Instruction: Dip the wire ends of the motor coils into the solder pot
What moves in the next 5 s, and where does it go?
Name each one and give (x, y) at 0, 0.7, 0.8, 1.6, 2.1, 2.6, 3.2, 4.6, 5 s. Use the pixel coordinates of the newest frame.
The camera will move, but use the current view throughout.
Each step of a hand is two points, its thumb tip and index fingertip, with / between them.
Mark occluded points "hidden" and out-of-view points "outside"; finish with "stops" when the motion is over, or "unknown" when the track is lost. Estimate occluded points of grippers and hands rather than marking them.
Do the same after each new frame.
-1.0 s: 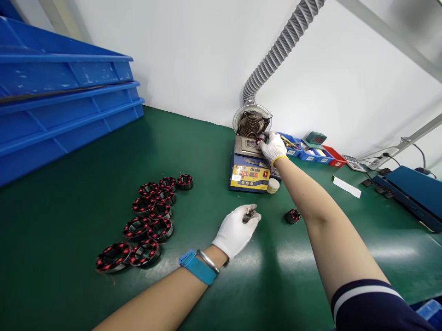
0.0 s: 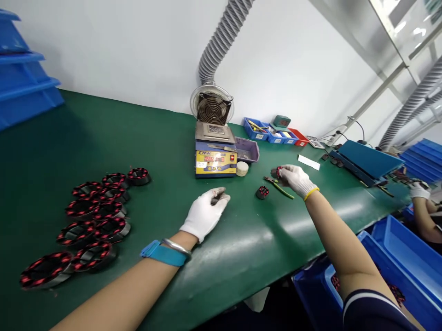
black and red motor coil: (278, 173) (270, 190) (270, 190) (268, 191) (269, 195) (271, 196) (272, 197) (218, 109) (222, 104)
left hand: (228, 196)/(224, 189) (234, 204)/(226, 196) (236, 206)/(228, 198) (239, 205)/(230, 199) (242, 205)/(232, 198) (240, 205)/(232, 199) (228, 205)/(218, 199) (231, 202)/(233, 195) (231, 201)/(233, 195)
right hand: (277, 172)/(274, 171) (279, 195)/(278, 190) (279, 194)/(278, 188) (273, 184)/(270, 181) (271, 184)/(269, 183) (278, 179)/(270, 179) (271, 203)/(275, 186) (211, 110)/(220, 118) (215, 99)/(220, 111)

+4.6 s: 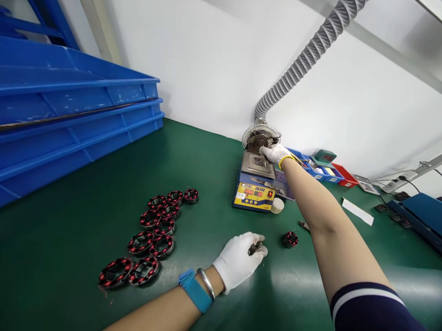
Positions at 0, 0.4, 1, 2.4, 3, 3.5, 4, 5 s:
black and red motor coil: (267, 147) (272, 146) (314, 239) (305, 253) stops
black and red motor coil: (191, 195) (191, 195) (191, 195) (259, 251) (257, 251) stops
left hand: (263, 251)/(265, 241) (263, 250)/(265, 240) (252, 229)/(249, 216) (262, 253)/(257, 252) stops
right hand: (260, 148)/(266, 154) (267, 141)/(268, 150) (307, 244)/(308, 226) (285, 163)/(281, 160) (282, 164)/(279, 161) (275, 163)/(272, 160) (278, 168)/(274, 165) (282, 168)/(277, 164)

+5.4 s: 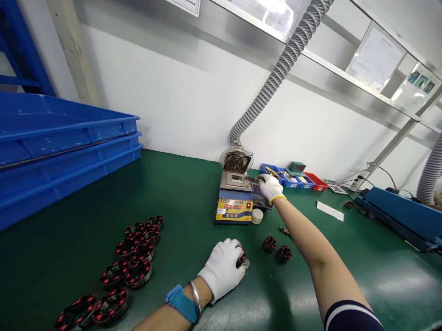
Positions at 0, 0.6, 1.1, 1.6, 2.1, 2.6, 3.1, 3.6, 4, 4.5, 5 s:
black and red motor coil: (240, 259) (241, 258) (240, 258) (241, 259) (239, 256) (231, 248) (227, 245) (230, 244) (232, 239) (232, 242) (238, 227)
flat metal scraper: (254, 178) (245, 181) (244, 183) (259, 186) (266, 192) (235, 196) stops
left hand: (245, 261)/(240, 261) (245, 262)/(240, 260) (245, 263)/(240, 261) (242, 263)/(240, 257) (248, 263)/(236, 240) (239, 251)/(233, 239) (236, 250)/(231, 232) (231, 253)/(224, 249) (226, 252)/(216, 265) (231, 242)/(225, 253) (215, 233)/(221, 242)
right hand: (259, 181)/(257, 178) (250, 182)/(249, 185) (248, 185)/(246, 187) (265, 189)/(262, 188) (272, 200)/(270, 194) (239, 213)/(241, 202) (231, 248)/(230, 237) (231, 247)/(234, 232) (233, 241)/(234, 231) (233, 244)/(233, 232) (239, 227)/(240, 216)

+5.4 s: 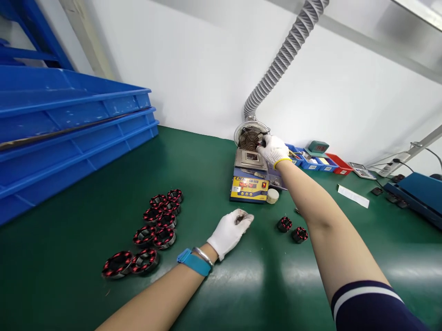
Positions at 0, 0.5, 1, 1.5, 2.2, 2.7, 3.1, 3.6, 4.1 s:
black and red motor coil: (262, 142) (258, 143) (251, 154) (231, 198) (253, 140) (260, 139) (268, 146) (263, 147) (254, 150)
left hand: (252, 216)/(250, 221) (252, 219)/(252, 222) (247, 210)/(242, 199) (235, 207)/(223, 191) (245, 213)/(238, 197) (245, 213)/(239, 197) (245, 212)/(239, 197) (245, 213)/(241, 200) (245, 213)/(242, 200)
right hand: (259, 146)/(262, 142) (254, 150)/(257, 144) (252, 156)/(256, 151) (231, 198)/(231, 197) (256, 146)/(253, 146) (259, 147)/(258, 138) (269, 145)/(268, 143) (260, 152)/(262, 144) (255, 154)/(255, 147)

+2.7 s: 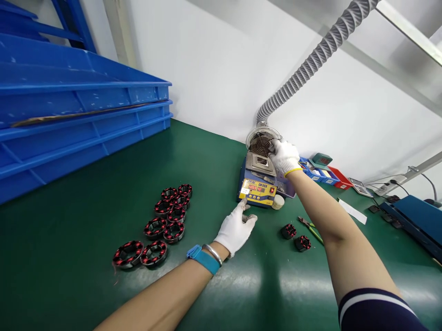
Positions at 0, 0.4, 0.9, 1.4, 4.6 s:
black and red motor coil: (274, 146) (281, 154) (274, 154) (265, 156) (312, 244)
black and red motor coil: (128, 254) (128, 254) (128, 254) (128, 254) (232, 238)
left hand: (253, 216)/(248, 200) (254, 216)/(247, 200) (253, 216)/(249, 203) (253, 217)/(250, 203) (244, 249)/(241, 247)
right hand: (271, 153)/(272, 145) (283, 154)/(281, 151) (272, 158)/(274, 151) (265, 160)/(266, 153) (255, 246)/(252, 228)

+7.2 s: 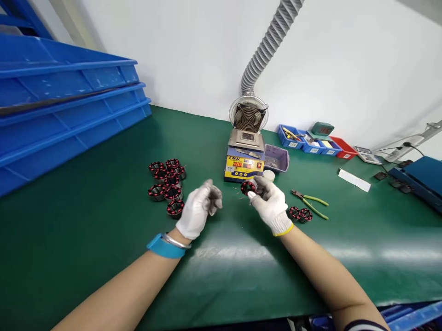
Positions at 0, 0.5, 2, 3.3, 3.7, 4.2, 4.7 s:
black and red motor coil: (248, 188) (255, 120) (225, 181) (254, 128) (254, 130) (260, 175) hidden
left hand: (212, 184)/(218, 197) (245, 203)/(243, 204) (225, 189)/(226, 176) (239, 200)/(234, 181) (241, 205)/(239, 189) (227, 200)/(210, 198) (197, 220)/(181, 218)
right hand: (249, 191)/(253, 176) (253, 127)/(254, 118) (225, 180)/(224, 184) (252, 132)/(255, 122) (251, 133)/(254, 124) (260, 175)/(253, 169) (266, 213)/(262, 201)

